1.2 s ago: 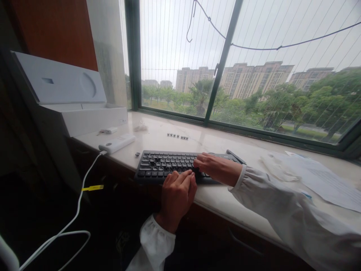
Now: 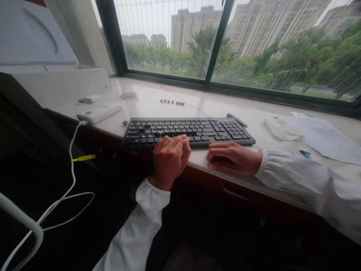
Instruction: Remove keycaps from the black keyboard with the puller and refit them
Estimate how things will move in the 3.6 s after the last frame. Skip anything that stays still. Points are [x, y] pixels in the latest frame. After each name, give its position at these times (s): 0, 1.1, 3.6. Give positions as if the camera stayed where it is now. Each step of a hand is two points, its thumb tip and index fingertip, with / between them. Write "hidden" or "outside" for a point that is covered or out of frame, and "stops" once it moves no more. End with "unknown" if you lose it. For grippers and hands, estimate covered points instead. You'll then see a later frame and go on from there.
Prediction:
white power bank with cable: [101, 112] [101, 112] [72, 121]
left hand: [188, 145]/[191, 140] [190, 143]/[193, 140] [69, 133]/[53, 140]
right hand: [210, 167]/[213, 169] [219, 168]/[212, 157] [143, 270]/outside

